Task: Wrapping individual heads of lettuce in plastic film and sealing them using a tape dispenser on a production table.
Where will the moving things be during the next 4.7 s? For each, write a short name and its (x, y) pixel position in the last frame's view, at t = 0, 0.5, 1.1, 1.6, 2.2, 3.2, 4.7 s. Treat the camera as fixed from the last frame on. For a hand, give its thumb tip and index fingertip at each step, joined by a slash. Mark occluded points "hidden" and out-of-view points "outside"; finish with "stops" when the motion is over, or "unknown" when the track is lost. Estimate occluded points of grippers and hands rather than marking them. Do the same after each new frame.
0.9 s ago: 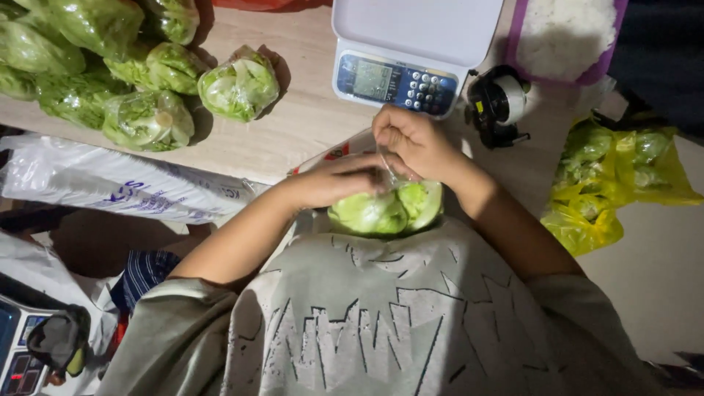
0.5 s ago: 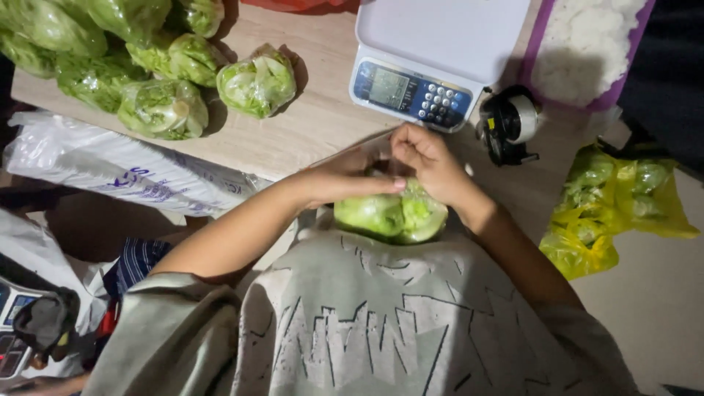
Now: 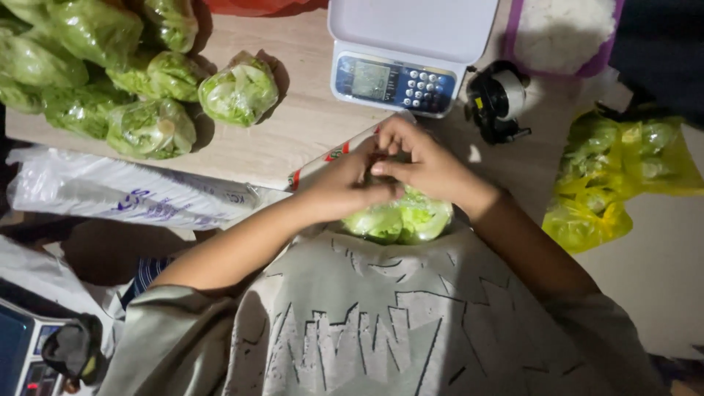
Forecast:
plastic-wrapped head of lettuce: (398, 212) (396, 192) (373, 167) (371, 154) (380, 167) (401, 191) (383, 151)
left hand: (396, 193)/(401, 148) (377, 198)/(375, 162) (356, 170)/(359, 144) (355, 154)/(358, 132) (363, 147)/(374, 140) (389, 180)/(391, 142) (348, 113)/(383, 122)
right hand: (375, 168)/(381, 150) (431, 143)/(425, 120) (510, 118)/(511, 125) (515, 146)/(514, 142) (534, 137)/(520, 125) (426, 148)/(430, 69) (522, 136)/(514, 139)

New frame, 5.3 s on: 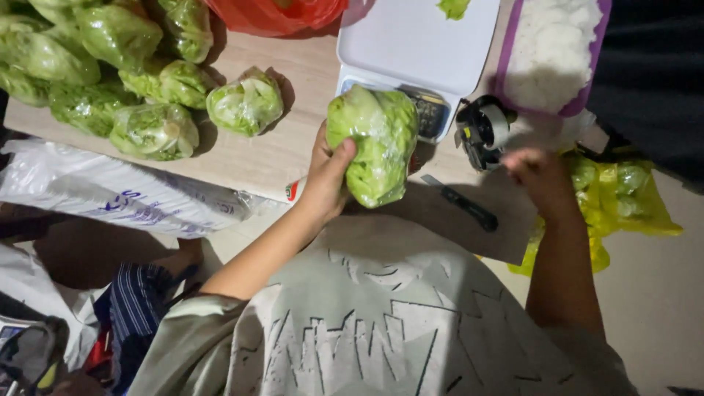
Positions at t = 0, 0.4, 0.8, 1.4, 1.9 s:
plastic-wrapped head of lettuce: (373, 143) (366, 147) (346, 160) (204, 68) (193, 20)
left hand: (353, 136)/(353, 110) (340, 116)/(350, 118) (320, 139)/(330, 136) (223, 53)/(185, 34) (192, 22)/outside
right hand: (510, 165)/(508, 164) (401, 143)/(392, 93) (347, 157)/(370, 95) (297, 114)/(300, 92) (298, 18)/(277, 0)

